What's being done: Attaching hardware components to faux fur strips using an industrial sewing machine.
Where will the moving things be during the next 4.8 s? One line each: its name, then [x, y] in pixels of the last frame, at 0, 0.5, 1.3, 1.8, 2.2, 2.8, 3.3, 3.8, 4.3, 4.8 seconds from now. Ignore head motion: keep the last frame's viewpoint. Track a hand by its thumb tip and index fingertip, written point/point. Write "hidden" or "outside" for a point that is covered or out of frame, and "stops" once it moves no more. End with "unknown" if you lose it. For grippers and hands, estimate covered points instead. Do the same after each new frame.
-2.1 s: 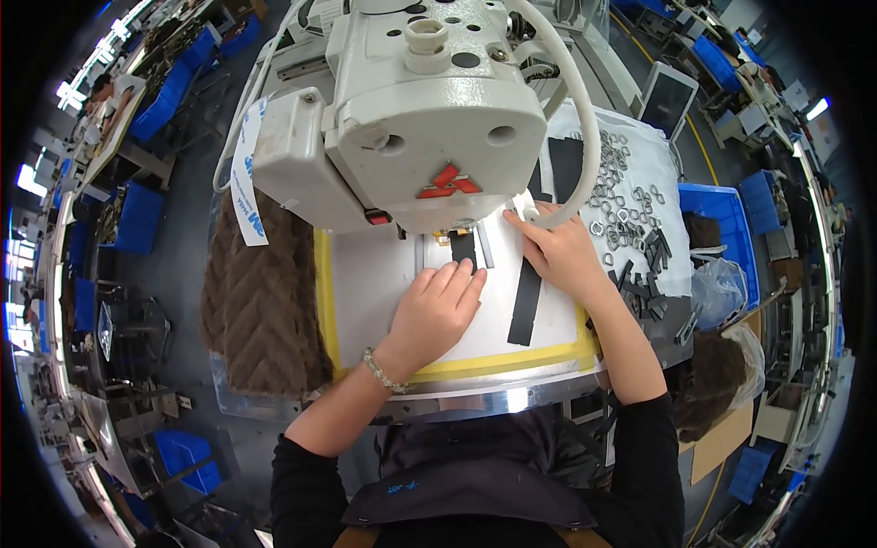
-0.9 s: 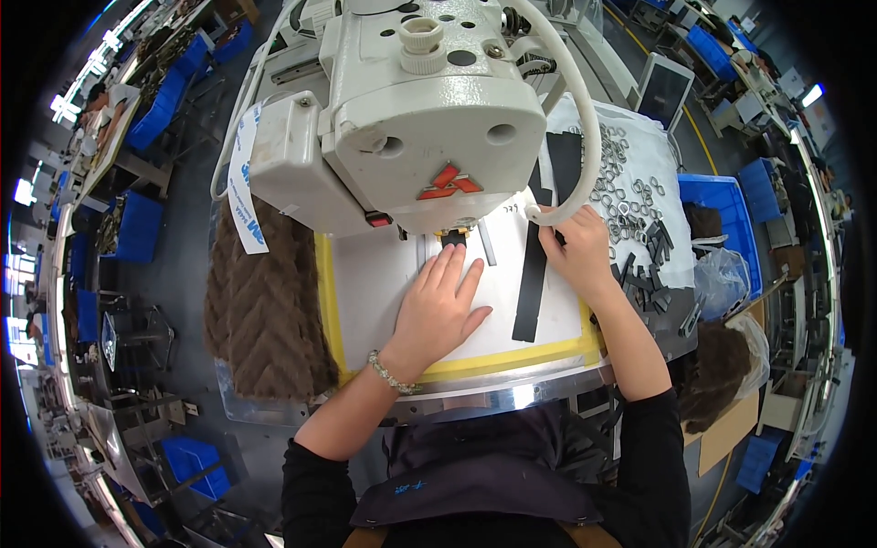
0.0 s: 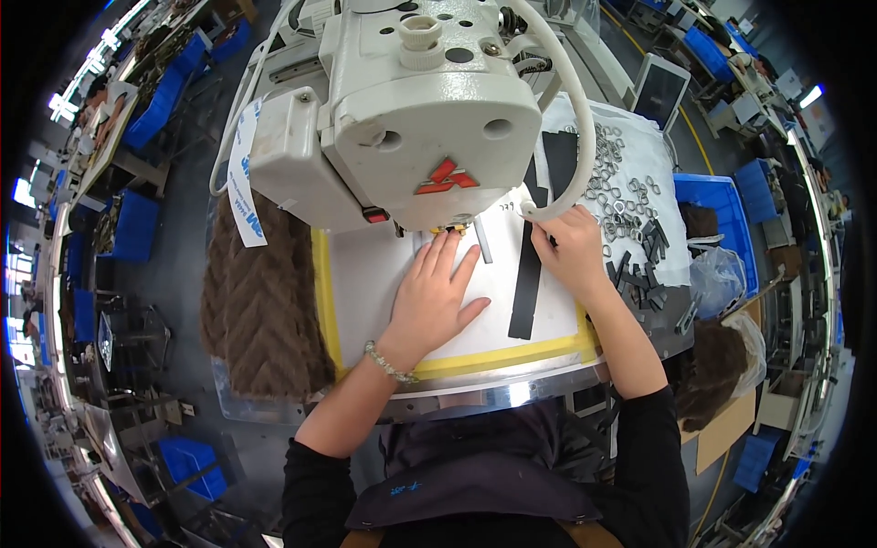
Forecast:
brown faux fur strip: [271, 300] [271, 300] [271, 300] [271, 300] [271, 300] [268, 292] [272, 298] [348, 366] [423, 370] [453, 376]
left hand: [486, 300]/[474, 247] [484, 299]/[475, 249] [485, 301]/[473, 247] [487, 301]/[471, 245] [483, 312]/[471, 260] [273, 361]/[221, 340] [259, 370]/[247, 362] [342, 445]/[328, 425] [381, 401]/[390, 374] [419, 328]/[405, 287]
right hand: [536, 225]/[526, 213] [526, 243]/[512, 227] [523, 249]/[514, 234] [524, 247]/[514, 233] [531, 247]/[519, 236] [540, 253]/[530, 246] [462, 382]/[407, 345] [423, 385]/[353, 387] [485, 403]/[443, 407] [503, 422]/[473, 416]

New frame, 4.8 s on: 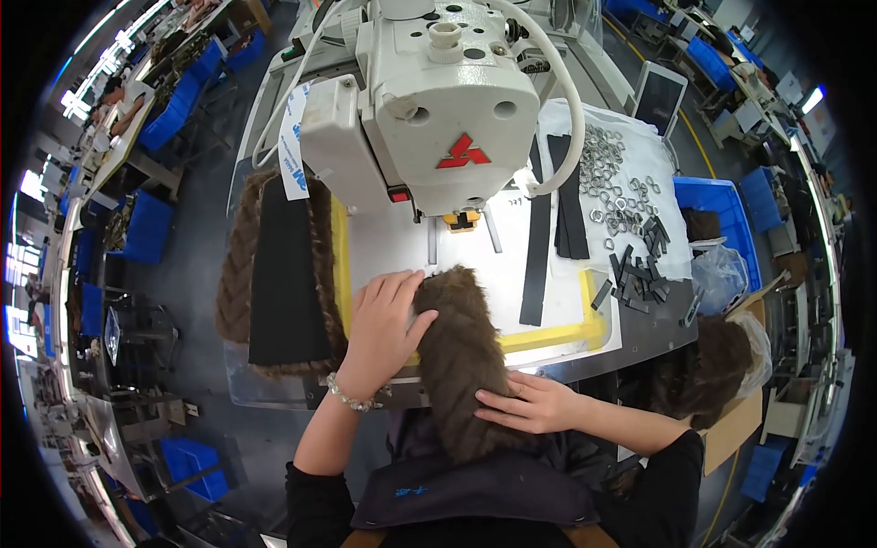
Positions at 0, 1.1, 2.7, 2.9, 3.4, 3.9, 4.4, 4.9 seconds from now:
brown faux fur strip: [463, 364] [484, 363] [477, 356] [476, 359] [479, 359] [481, 359] [483, 360] [482, 347]
left hand: [432, 315]/[420, 276] [474, 305]/[462, 269] [446, 303]/[449, 258] [429, 309]/[451, 262] [445, 312]/[468, 291] [456, 315]/[463, 293] [461, 321]/[467, 301] [466, 297]/[468, 283]
right hand: [512, 412]/[483, 405] [525, 291]/[522, 250] [485, 308]/[463, 295] [488, 312]/[468, 293] [497, 311]/[478, 289] [494, 311]/[477, 285] [496, 315]/[481, 292] [497, 299]/[489, 284]

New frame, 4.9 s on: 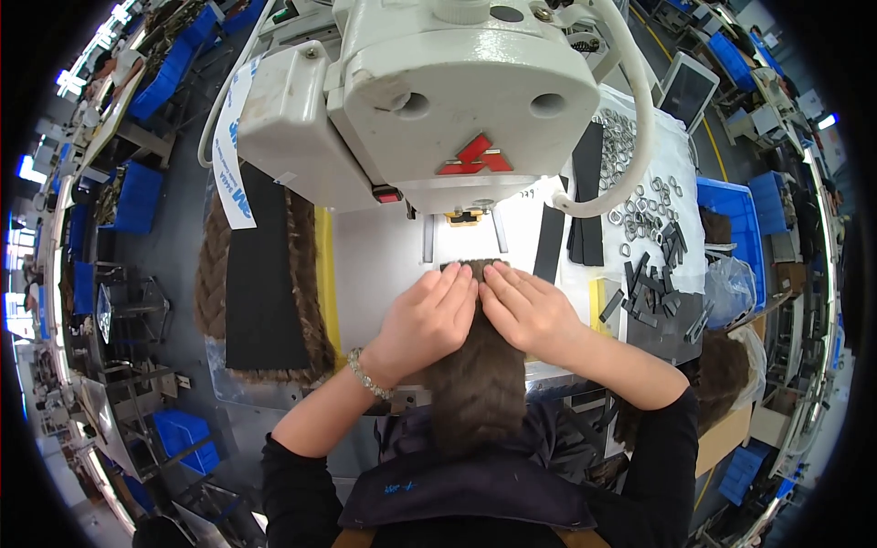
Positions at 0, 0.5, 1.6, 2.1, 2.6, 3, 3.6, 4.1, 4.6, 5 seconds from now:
brown faux fur strip: [478, 353] [469, 326] stops
left hand: [464, 298]/[468, 282] [446, 251]/[453, 237] [443, 255]/[453, 238] [446, 256]/[455, 237] [446, 253]/[450, 242] [444, 253]/[448, 244] [437, 256]/[446, 246] [435, 261]/[444, 248] [436, 267]/[448, 251] [437, 269]/[448, 254]
right hand: [498, 302]/[491, 285] [485, 255]/[484, 246] [492, 252]/[486, 236] [492, 252]/[490, 240] [494, 250]/[492, 242] [495, 250]/[493, 242] [502, 249]/[495, 232] [497, 257]/[492, 244] [497, 262]/[492, 248] [498, 289]/[480, 256]

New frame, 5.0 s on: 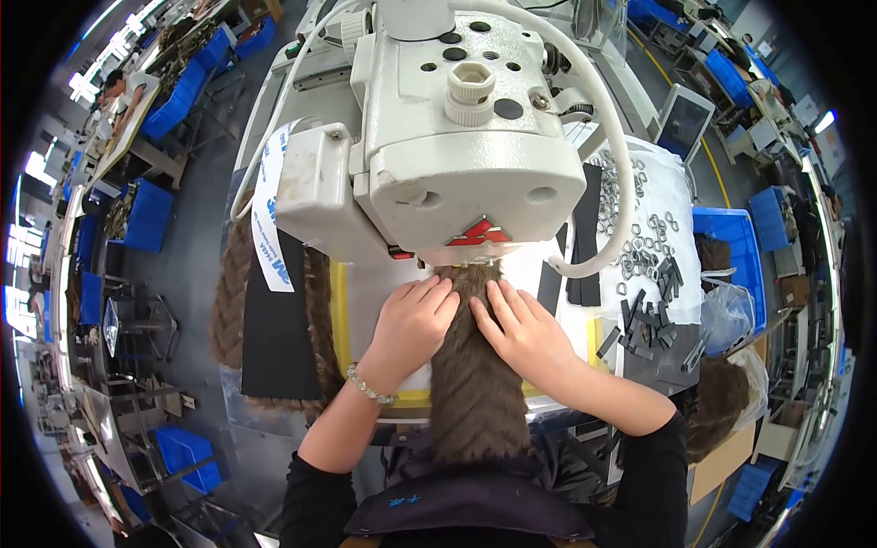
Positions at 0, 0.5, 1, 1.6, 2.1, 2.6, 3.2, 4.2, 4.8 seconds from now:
left hand: [444, 310]/[455, 296] [448, 301]/[451, 286] [452, 304]/[452, 291] [493, 325]/[514, 308] [478, 316]/[496, 297] [478, 318]/[501, 301] [490, 396]/[495, 386] [513, 393]/[516, 383] [515, 396]/[510, 390]
right hand: [501, 328]/[485, 298] [509, 341]/[489, 313] [511, 339]/[494, 315] [503, 359]/[485, 343] [498, 361]/[486, 346] [505, 368]/[497, 351] [483, 316]/[459, 295] [472, 314]/[460, 300] [484, 313]/[465, 298]

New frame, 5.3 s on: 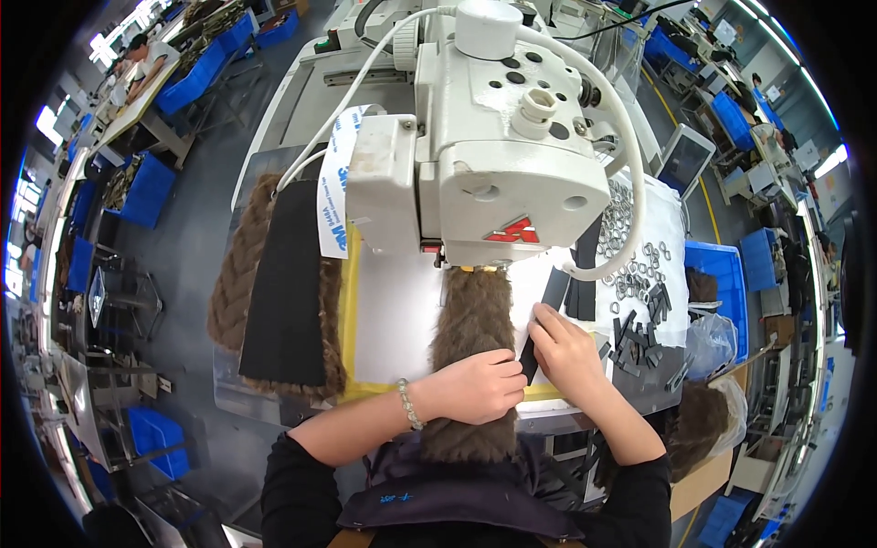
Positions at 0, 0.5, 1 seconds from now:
left hand: [502, 403]/[509, 392] [494, 333]/[506, 316] [487, 333]/[500, 318]
right hand: [541, 345]/[535, 326] [533, 346]/[528, 332] [527, 369]/[525, 361]

